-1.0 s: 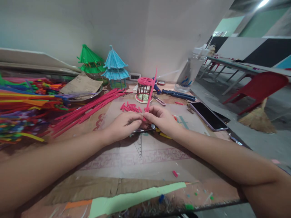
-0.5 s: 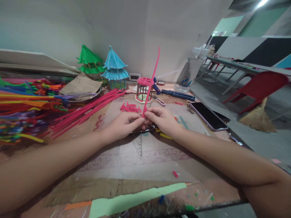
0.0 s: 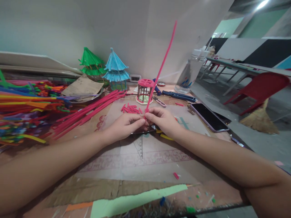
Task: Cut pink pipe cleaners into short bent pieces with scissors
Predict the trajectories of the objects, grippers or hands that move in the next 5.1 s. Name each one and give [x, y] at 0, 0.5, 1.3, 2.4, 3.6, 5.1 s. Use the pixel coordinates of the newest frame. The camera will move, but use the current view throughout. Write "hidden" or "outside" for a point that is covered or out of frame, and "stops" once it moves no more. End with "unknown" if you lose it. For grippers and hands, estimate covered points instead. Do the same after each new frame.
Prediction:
long pink pipe cleaner: [161, 70] [158, 79] [150, 82] [161, 73] [164, 76] [175, 77]

